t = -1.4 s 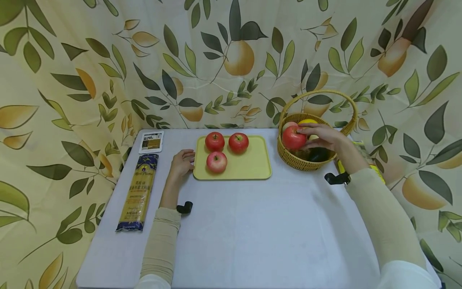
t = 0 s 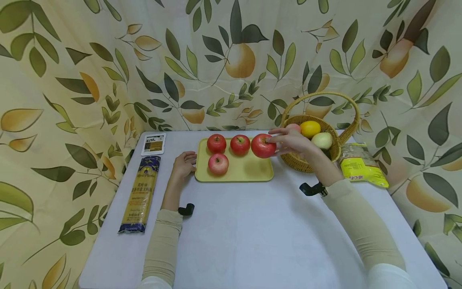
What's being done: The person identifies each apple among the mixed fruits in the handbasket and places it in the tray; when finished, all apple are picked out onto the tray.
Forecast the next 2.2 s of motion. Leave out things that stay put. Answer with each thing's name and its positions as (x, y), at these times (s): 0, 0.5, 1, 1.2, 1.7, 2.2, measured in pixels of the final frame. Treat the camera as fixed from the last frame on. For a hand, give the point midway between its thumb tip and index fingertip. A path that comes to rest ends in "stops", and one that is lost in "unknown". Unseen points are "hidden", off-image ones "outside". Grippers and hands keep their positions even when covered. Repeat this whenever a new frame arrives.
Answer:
red apple: (263, 145) (252, 152) (246, 158) (245, 160) (243, 164) (243, 164)
right hand: (275, 137) (264, 144) (258, 150) (257, 151) stops

